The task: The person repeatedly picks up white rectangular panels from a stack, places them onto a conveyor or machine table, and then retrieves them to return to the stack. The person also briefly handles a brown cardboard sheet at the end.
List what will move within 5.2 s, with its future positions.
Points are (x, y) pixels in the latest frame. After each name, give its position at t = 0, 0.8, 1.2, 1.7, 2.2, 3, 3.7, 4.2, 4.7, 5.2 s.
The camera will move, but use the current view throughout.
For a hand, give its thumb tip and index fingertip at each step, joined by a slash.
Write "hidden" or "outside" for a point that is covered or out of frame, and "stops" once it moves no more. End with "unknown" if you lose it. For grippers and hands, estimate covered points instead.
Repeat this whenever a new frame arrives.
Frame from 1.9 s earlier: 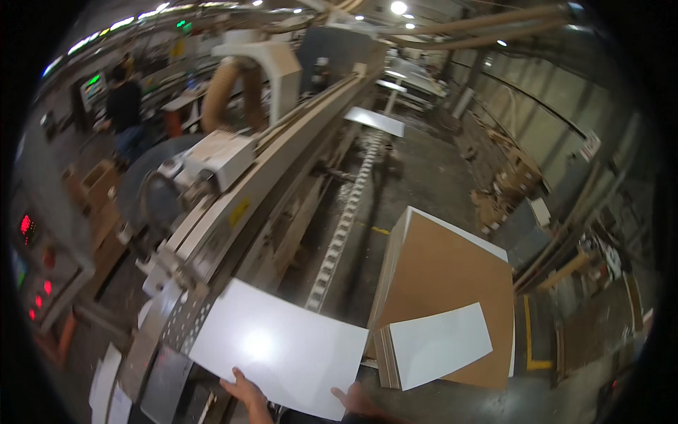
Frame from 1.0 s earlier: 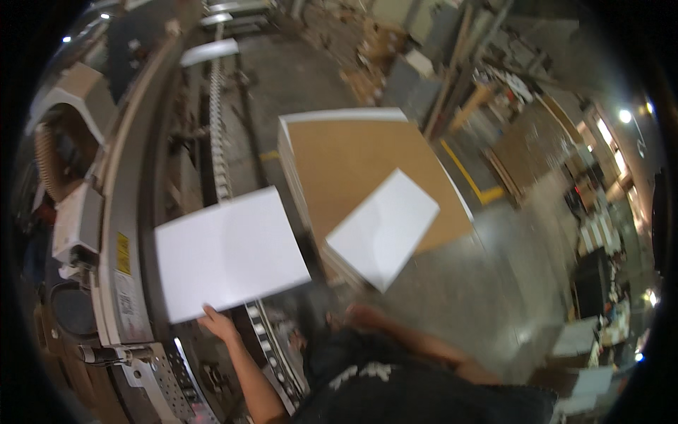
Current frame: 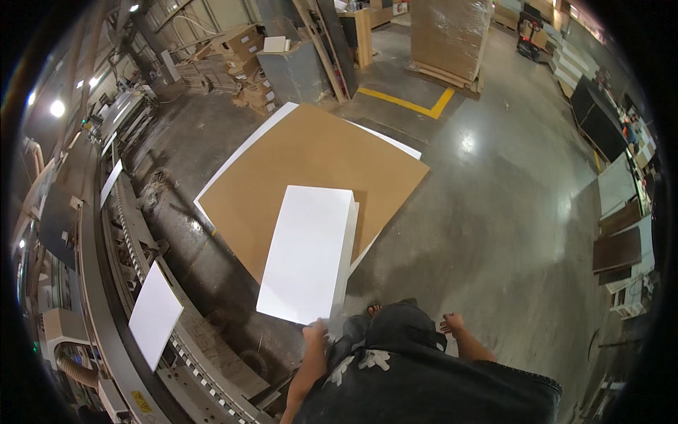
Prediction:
white rectangular panel: (307, 254) (308, 254) (304, 293) (305, 371) (267, 406) (292, 423) outside (251, 413) (218, 389) (199, 356)
left hand: (320, 318)/(317, 324) (330, 321)/(325, 328) (331, 365)/(324, 372) outside outside outside outside outside outside (206, 408)/(210, 405)
right hand: (443, 316)/(443, 317) (377, 257)/(379, 259) (354, 237)/(360, 231) (337, 288)/(344, 289) (297, 326)/(300, 326) (319, 360)/(323, 358) (322, 413)/(320, 402) (291, 388)/(299, 374) (264, 371)/(268, 359) (374, 351)/(379, 345)

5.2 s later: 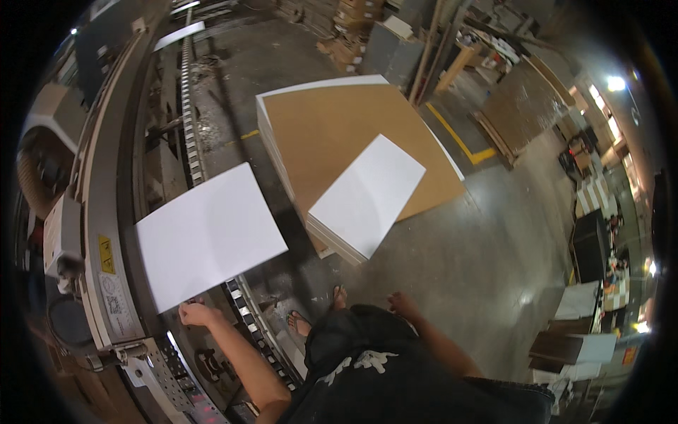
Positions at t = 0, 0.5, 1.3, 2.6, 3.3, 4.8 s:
white rectangular panel: (210, 235) (178, 43) stops
white rectangular panel: (368, 196) (368, 196) (365, 192) (297, 344) (262, 369) (217, 253)
left hand: (182, 302)/(185, 302) (345, 262)/(341, 266) (341, 254)/(331, 259) outside/(288, 421) (275, 401)/(270, 404) (210, 303)/(212, 316)
right hand: (387, 303)/(390, 300) (405, 325)/(405, 329) (442, 275)/(441, 277) (360, 278)/(359, 279) (346, 363)/(349, 354) (307, 274)/(317, 275)

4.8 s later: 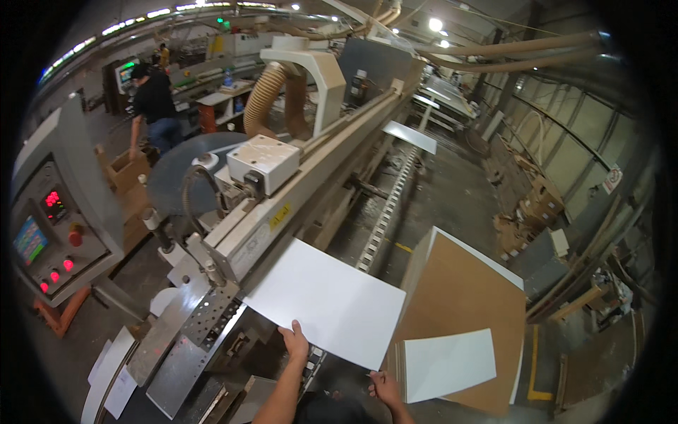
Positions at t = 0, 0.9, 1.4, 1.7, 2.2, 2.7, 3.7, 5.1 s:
white rectangular panel: (326, 302) (418, 139) stops
white rectangular panel: (449, 365) (442, 358) (436, 356) (447, 372) (385, 403) (284, 401) (284, 365) (394, 203)
left hand: (292, 322)/(278, 327) (397, 388)/(388, 387) (380, 379)/(370, 381) (373, 404)/(362, 400) outside (230, 413)/(218, 409) (226, 364)/(211, 363) (389, 367)/(390, 361)
right hand: (371, 375)/(373, 382) outside outside (464, 416)/(466, 417) (417, 404)/(411, 411) (369, 422)/(375, 418) (348, 407)/(364, 404) outside

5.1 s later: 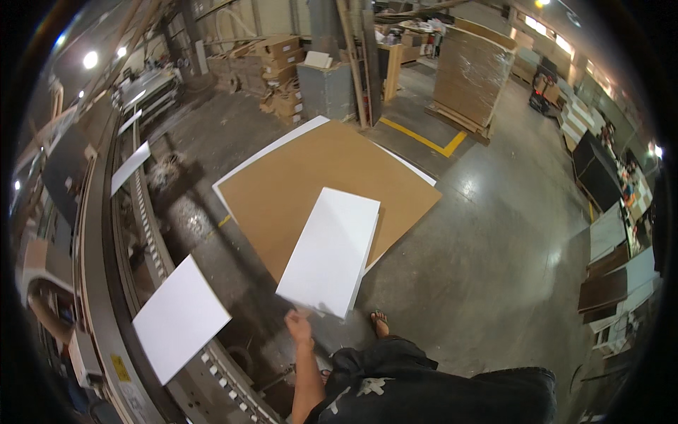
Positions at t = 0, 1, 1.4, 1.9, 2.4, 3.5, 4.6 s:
white rectangular panel: (329, 250) (338, 257) (323, 321) (301, 415) outside (226, 385) (148, 226)
left hand: (300, 315)/(296, 312) (337, 336)/(333, 339) (325, 412)/(320, 409) outside outside outside (322, 314)/(322, 320)
right hand: (426, 365)/(427, 366) (416, 251)/(418, 252) (368, 268)/(373, 272) (349, 335)/(353, 336) (338, 409)/(333, 400) (287, 364)/(289, 352) (447, 322)/(446, 326)

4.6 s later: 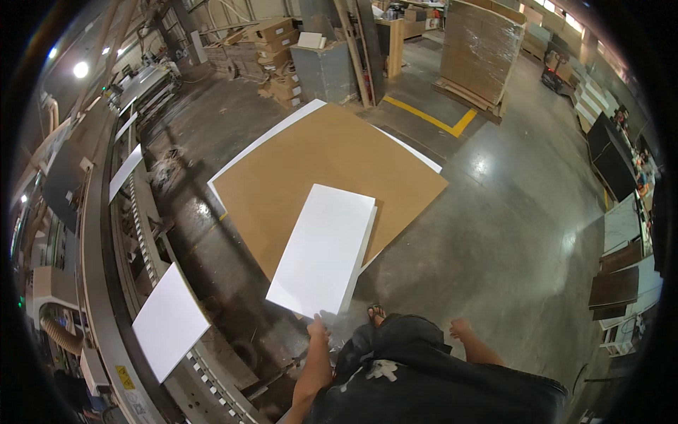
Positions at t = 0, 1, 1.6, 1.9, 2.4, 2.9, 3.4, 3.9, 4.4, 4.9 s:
white rectangular panel: (322, 250) (328, 246) (317, 274) (310, 327) (286, 408) outside outside (228, 384) (196, 356) (135, 274)
white rectangular panel: hidden hidden (331, 236) (331, 236) (331, 236) (331, 236) (331, 236) (331, 236) (331, 236) (324, 252)
left hand: (314, 315)/(316, 320) (358, 306)/(356, 309) (336, 349)/(326, 354) (325, 405)/(318, 410) outside outside outside outside (232, 388)/(218, 393) (309, 310)/(300, 323)
right hand: (447, 323)/(447, 327) (459, 305)/(460, 307) (401, 247)/(406, 245) (354, 257)/(362, 258) (333, 327)/(337, 328) (315, 403)/(310, 388) (306, 397)/(306, 387) (275, 377)/(285, 371) (310, 352)/(314, 351) (456, 287)/(459, 292)

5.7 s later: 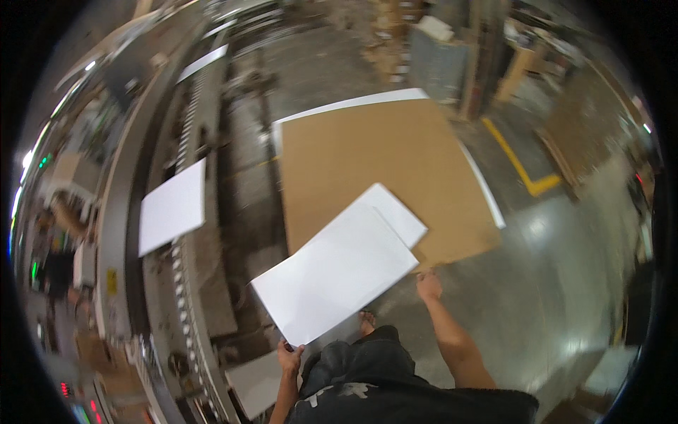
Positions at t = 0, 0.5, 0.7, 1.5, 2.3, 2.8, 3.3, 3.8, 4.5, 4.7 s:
white rectangular panel: (335, 273) (286, 331) (258, 347) (219, 376) (210, 363) (204, 325) (178, 275) stops
white rectangular panel: (397, 214) (397, 214) (397, 214) (397, 214) (397, 214) (397, 214) (397, 214) (353, 247) (347, 253) (345, 252)
left hand: (304, 346)/(289, 339) (245, 405)/(231, 401) (223, 419)/(219, 419) (202, 410)/(203, 404) (189, 394)/(192, 392) (174, 366)/(180, 363) (195, 345)/(193, 343) (326, 304)/(316, 309) (316, 309)/(311, 312) (325, 308)/(314, 305)
right hand: (421, 276)/(425, 277) (365, 299)/(367, 304) (339, 316)/(340, 319) (268, 409)/(270, 397) (258, 384)/(264, 373) (250, 347)/(262, 341) (258, 326)/(260, 330) (444, 325)/(444, 328) (444, 323)/(446, 326) (446, 309)/(446, 310)

